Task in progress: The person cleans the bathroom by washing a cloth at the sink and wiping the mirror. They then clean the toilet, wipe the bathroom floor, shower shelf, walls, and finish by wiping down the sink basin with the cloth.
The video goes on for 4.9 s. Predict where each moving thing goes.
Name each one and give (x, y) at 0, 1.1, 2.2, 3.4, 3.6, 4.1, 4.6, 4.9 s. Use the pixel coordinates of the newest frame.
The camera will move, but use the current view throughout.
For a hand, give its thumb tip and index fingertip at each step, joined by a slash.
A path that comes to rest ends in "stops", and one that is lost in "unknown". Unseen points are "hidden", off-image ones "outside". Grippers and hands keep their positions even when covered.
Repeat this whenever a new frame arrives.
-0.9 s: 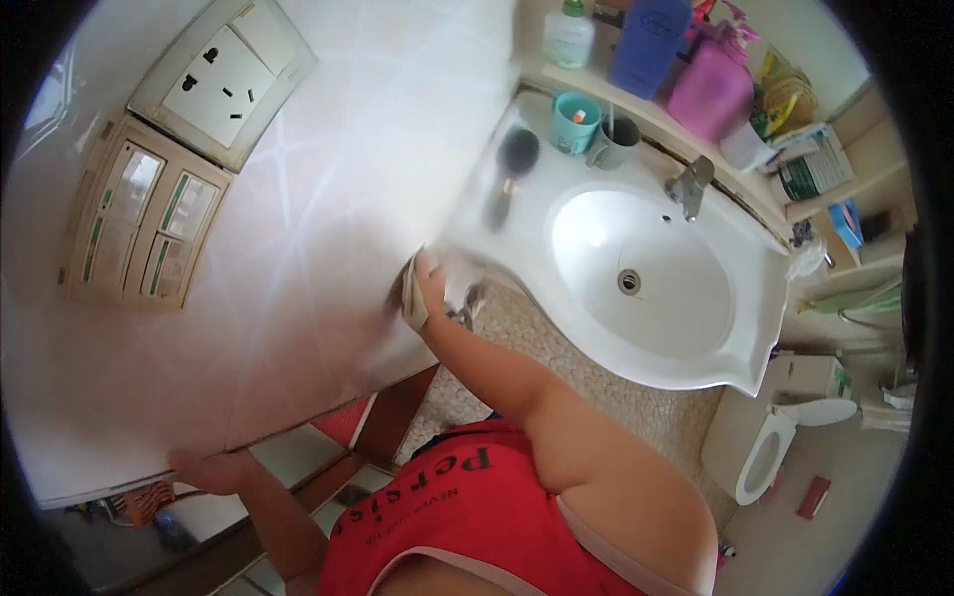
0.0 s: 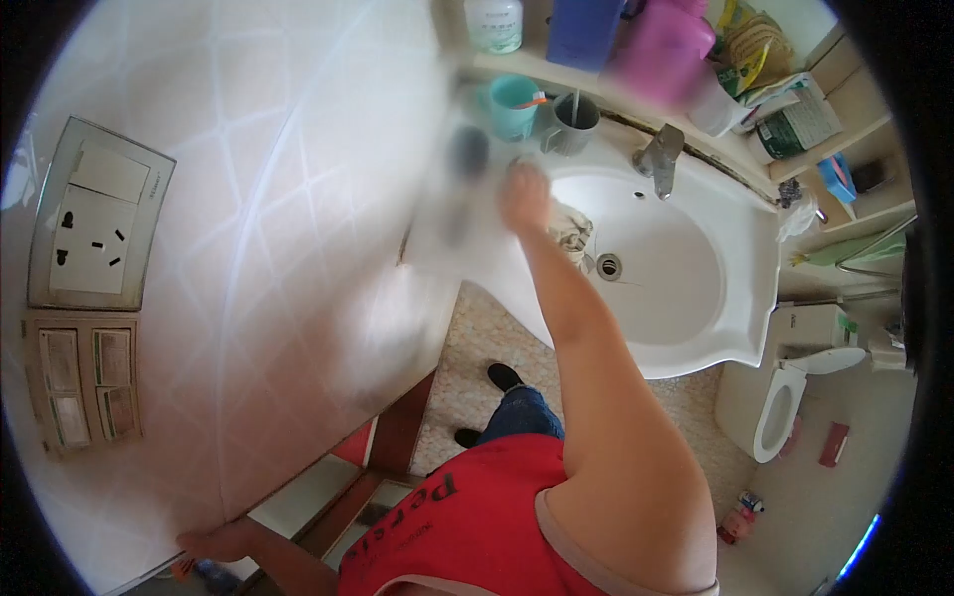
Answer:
beige cleaning cloth: (565, 229) (700, 380) (737, 352) (619, 212) (559, 234) (650, 225) (622, 264) (573, 318)
left hand: (182, 529)/(172, 519) (170, 499)/(154, 515) (179, 478)/(171, 492) (188, 514)/(188, 532) (192, 510)/(188, 532) (190, 510)/(190, 531) (184, 515)/(184, 536) (181, 517)/(179, 537)
right hand: (498, 191)/(513, 167) (620, 366)/(629, 349) (749, 313)/(762, 298) (594, 213)/(613, 193) (570, 263)/(563, 246) (671, 222)/(678, 196) (631, 248)/(636, 234) (581, 307)/(572, 299)

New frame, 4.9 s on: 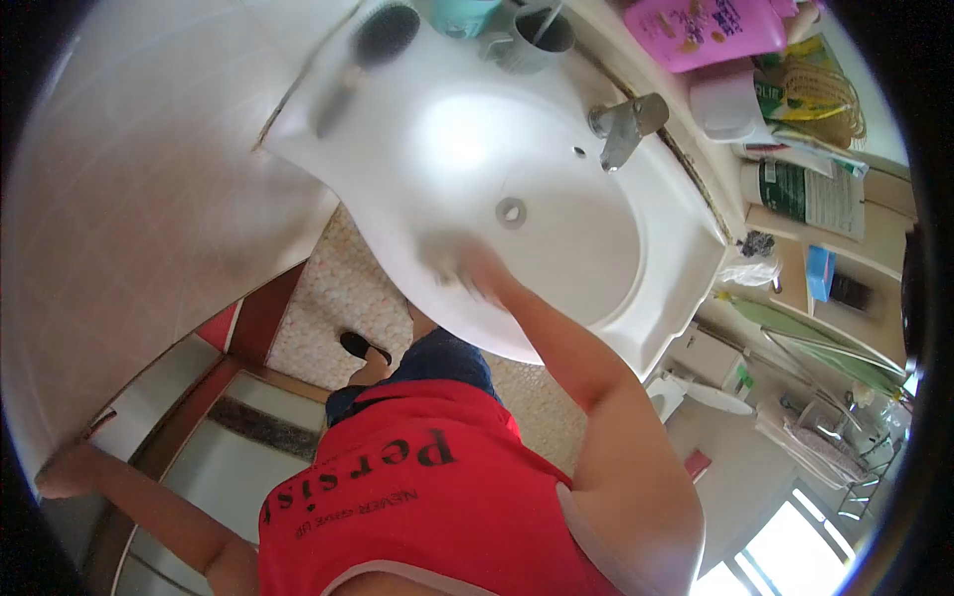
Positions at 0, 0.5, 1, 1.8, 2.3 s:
beige cleaning cloth: (447, 259) (505, 271) (545, 332) (557, 347) (514, 362)
right hand: (460, 251)/(454, 237) (485, 262)/(498, 225) (529, 327)/(543, 307) (541, 348)/(566, 341) (537, 365)/(531, 345)

